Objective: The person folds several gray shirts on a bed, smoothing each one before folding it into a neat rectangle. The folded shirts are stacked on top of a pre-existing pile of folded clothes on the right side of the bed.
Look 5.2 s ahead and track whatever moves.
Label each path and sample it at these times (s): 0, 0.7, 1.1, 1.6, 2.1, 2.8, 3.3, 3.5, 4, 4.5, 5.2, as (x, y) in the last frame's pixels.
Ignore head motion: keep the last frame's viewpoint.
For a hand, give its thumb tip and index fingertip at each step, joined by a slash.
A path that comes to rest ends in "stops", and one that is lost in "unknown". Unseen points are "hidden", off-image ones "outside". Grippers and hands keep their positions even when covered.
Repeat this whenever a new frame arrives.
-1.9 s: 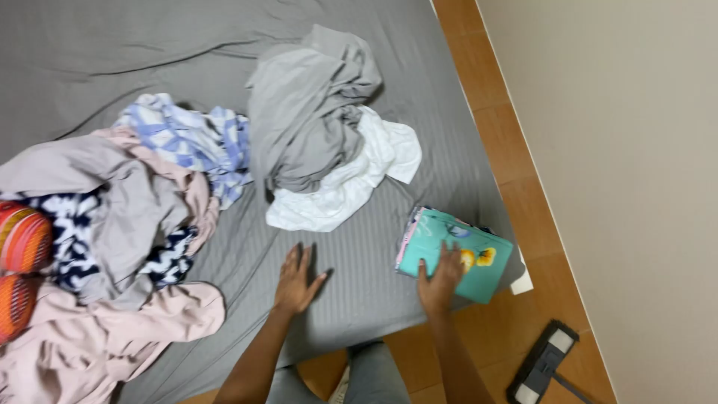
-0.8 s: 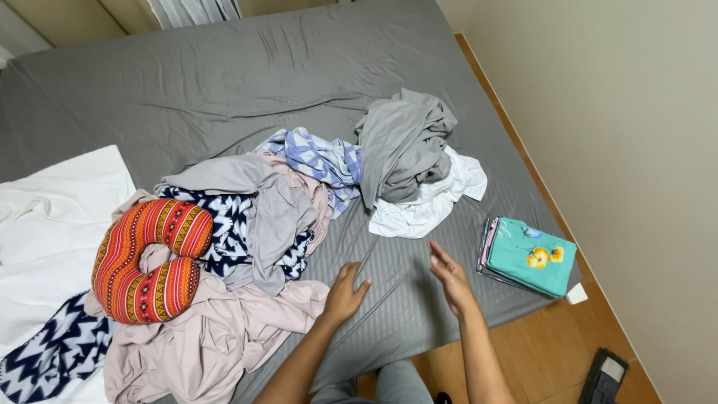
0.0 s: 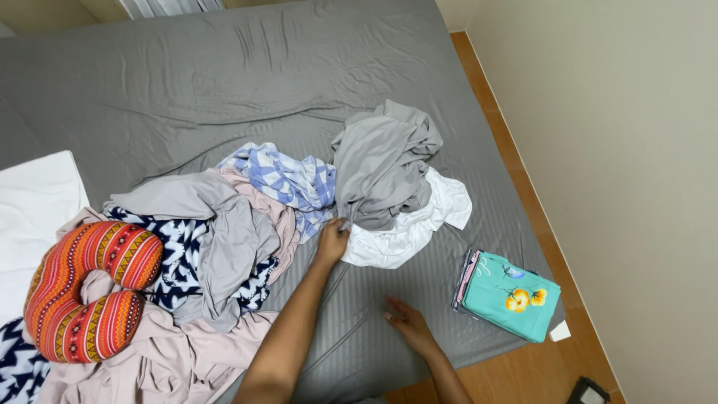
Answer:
gray pillowcase: (370, 174) outside outside outside outside outside outside outside (307, 403) outside outside
left hand: (349, 229)/(344, 218) outside outside outside outside (180, 354)/(192, 349) outside outside outside (279, 403)/(304, 403) (251, 332)/(259, 302)
right hand: (387, 316)/(390, 297) (388, 385)/(452, 374) outside outside outside outside outside outside outside outside outside

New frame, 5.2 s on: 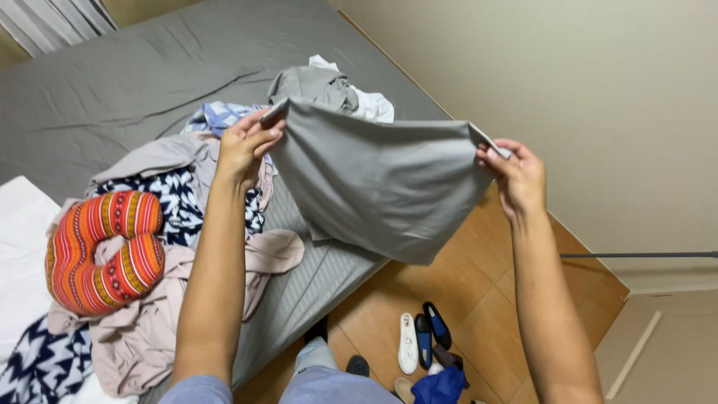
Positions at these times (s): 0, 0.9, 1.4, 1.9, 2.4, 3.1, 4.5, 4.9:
gray pillowcase: (381, 180) (358, 214) (343, 258) (346, 256) (343, 241) (341, 222) (341, 211) (351, 151)
left hand: (272, 127)/(271, 112) (269, 263)/(270, 269) (280, 331)/(276, 336) (279, 324)/(276, 329) (272, 283)/(273, 286) (271, 187)/(272, 192) (280, 179)/(277, 181) (265, 154)/(260, 151)
right hand: (491, 154)/(497, 140) (472, 287)/(468, 285) (429, 339)/(428, 338) (439, 336)/(437, 336) (447, 297)/(443, 295) (411, 193)/(411, 195) (396, 177)/(401, 176) (436, 159)/(441, 155)

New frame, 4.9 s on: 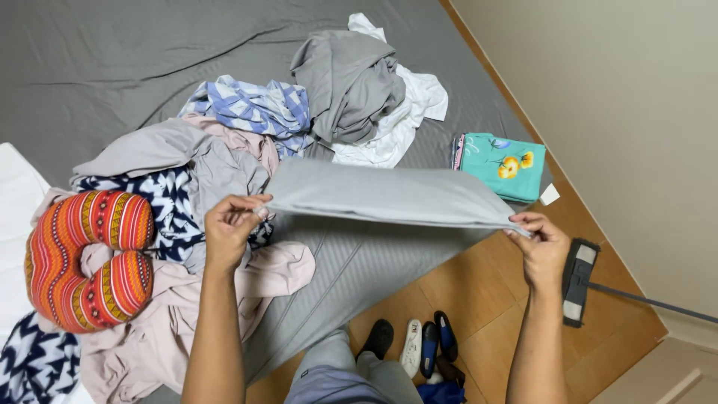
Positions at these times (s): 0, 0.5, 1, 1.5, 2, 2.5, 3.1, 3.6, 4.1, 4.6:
gray pillowcase: (387, 195) (358, 221) (357, 220) (360, 216) (359, 210) (364, 221) (467, 394) outside outside outside
left hand: (260, 212)/(253, 208) (294, 297)/(282, 278) (292, 215)/(287, 216) (300, 182)/(297, 181) (302, 198)/(287, 196) (290, 266)/(295, 272) (369, 343)/(374, 325) (445, 401)/(445, 374) (414, 402)/(454, 370) outside
right hand: (510, 233)/(520, 233) (434, 322)/(439, 312) (425, 276)/(434, 265) (428, 265)/(438, 263) (428, 269)/(433, 269) (446, 264)/(449, 270) (559, 301)/(580, 282) (464, 364)/(464, 354) outside outside

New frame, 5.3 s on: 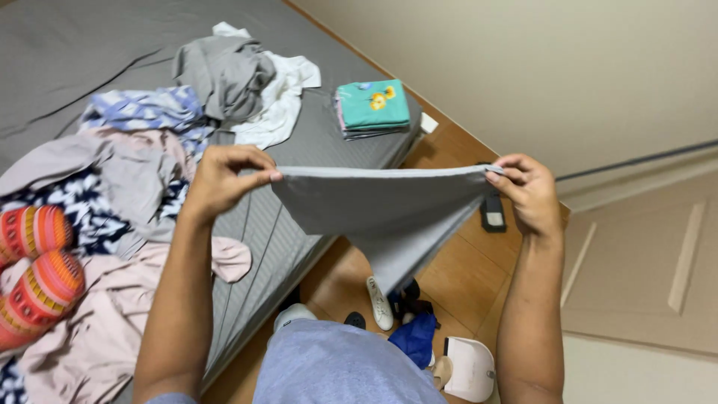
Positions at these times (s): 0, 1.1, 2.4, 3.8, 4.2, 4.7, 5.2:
gray pillowcase: (384, 213) (295, 195) (299, 190) (299, 197) (292, 172) (300, 182) (289, 183)
left hand: (276, 176)/(270, 173) (241, 257)/(244, 255) (251, 172)/(250, 173) (258, 234)/(264, 244) (259, 191)/(242, 183) (278, 188)/(268, 176) (254, 211)/(242, 212)
right hand: (492, 175)/(496, 166) (363, 245)/(361, 243) (344, 169)/(346, 169) (281, 175)/(278, 167) (270, 180)/(268, 167) (309, 177)/(313, 162) (283, 170)/(277, 162)

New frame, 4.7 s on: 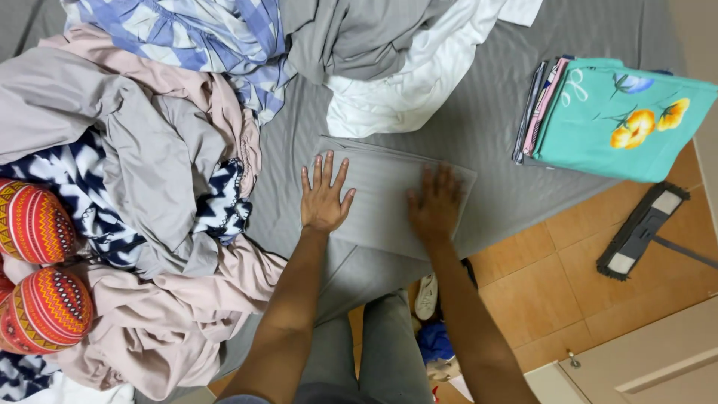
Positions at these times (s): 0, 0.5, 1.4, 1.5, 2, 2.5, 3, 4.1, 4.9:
gray pillowcase: (390, 199) (375, 202) (396, 224) (415, 228) (415, 213) (419, 217) (419, 215) (481, 312) (577, 169)
left hand: (353, 189)/(344, 158) (307, 222)/(289, 211) (348, 279)/(340, 275) (376, 290)/(370, 286) (438, 270)/(441, 266) (433, 250)/(424, 226) (414, 229)/(396, 198) (427, 298)/(431, 281) (542, 181)/(522, 166)
right hand: (410, 191)/(428, 165) (374, 180)/(370, 162) (386, 180)/(379, 173) (417, 186)/(409, 181) (462, 184)/(462, 172) (446, 196)/(459, 179) (413, 189)/(425, 161) (549, 352)/(558, 337) (633, 175)/(658, 167)

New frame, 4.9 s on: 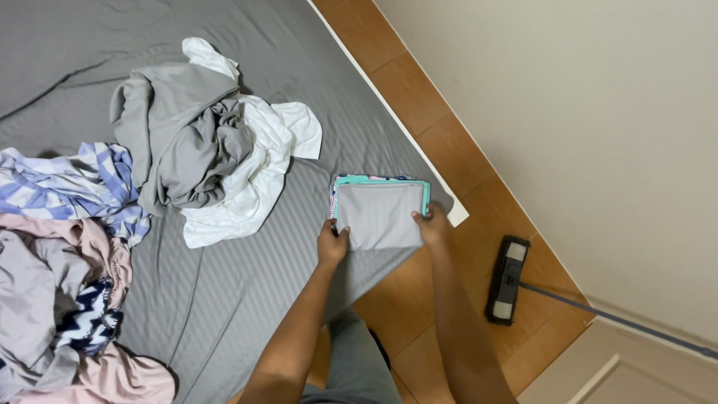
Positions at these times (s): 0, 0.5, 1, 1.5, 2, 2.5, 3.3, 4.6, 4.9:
gray pillowcase: (379, 215) (382, 210) (376, 213) (381, 211) (398, 228) stops
gray pillowcase: (177, 126) (177, 126) (177, 126) (177, 126) (177, 126) (196, 140) outside outside outside
crumpled gray cloth: hidden hidden hidden hidden hidden hidden outside (248, 306) (249, 278)
left hand: (348, 227)/(335, 221) (375, 226)/(360, 194) (376, 242)/(360, 194) (369, 247)/(344, 198) (255, 339)/(215, 314) (189, 373)/(148, 354) outside (276, 364)/(232, 344) (229, 287)/(242, 288)
right hand: (413, 211)/(429, 202) (394, 219)/(406, 199) (386, 212)/(399, 191) (388, 214)/(407, 191) (231, 204)/(231, 177) (214, 115)/(217, 116) outside outside outside

